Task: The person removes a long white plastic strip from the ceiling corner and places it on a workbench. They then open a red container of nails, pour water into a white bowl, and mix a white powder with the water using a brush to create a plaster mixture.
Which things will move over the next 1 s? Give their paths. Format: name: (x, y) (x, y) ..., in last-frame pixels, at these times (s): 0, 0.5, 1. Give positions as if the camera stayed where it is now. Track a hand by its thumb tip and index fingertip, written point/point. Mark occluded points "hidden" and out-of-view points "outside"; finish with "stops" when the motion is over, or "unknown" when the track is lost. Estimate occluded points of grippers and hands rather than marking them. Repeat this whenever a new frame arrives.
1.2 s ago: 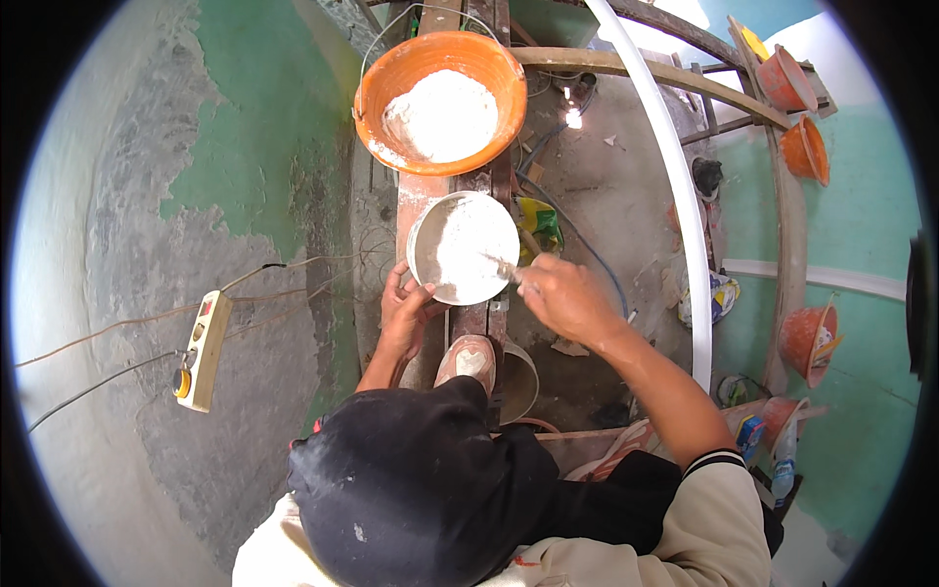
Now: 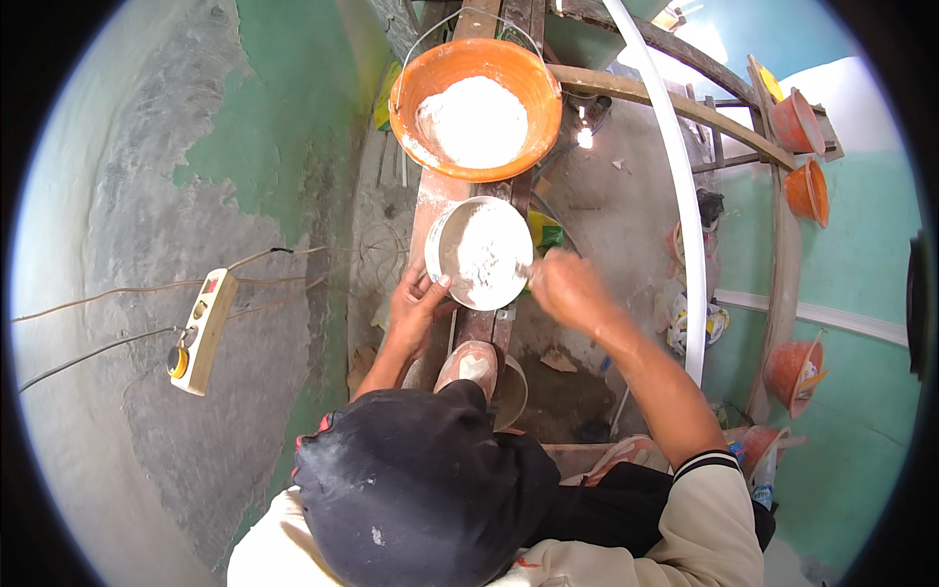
small plaster-coated mixing brush: (524, 271) (526, 258) (495, 273)
right hand: (537, 277)/(540, 278) (541, 267)/(538, 264) (518, 281)/(511, 275)

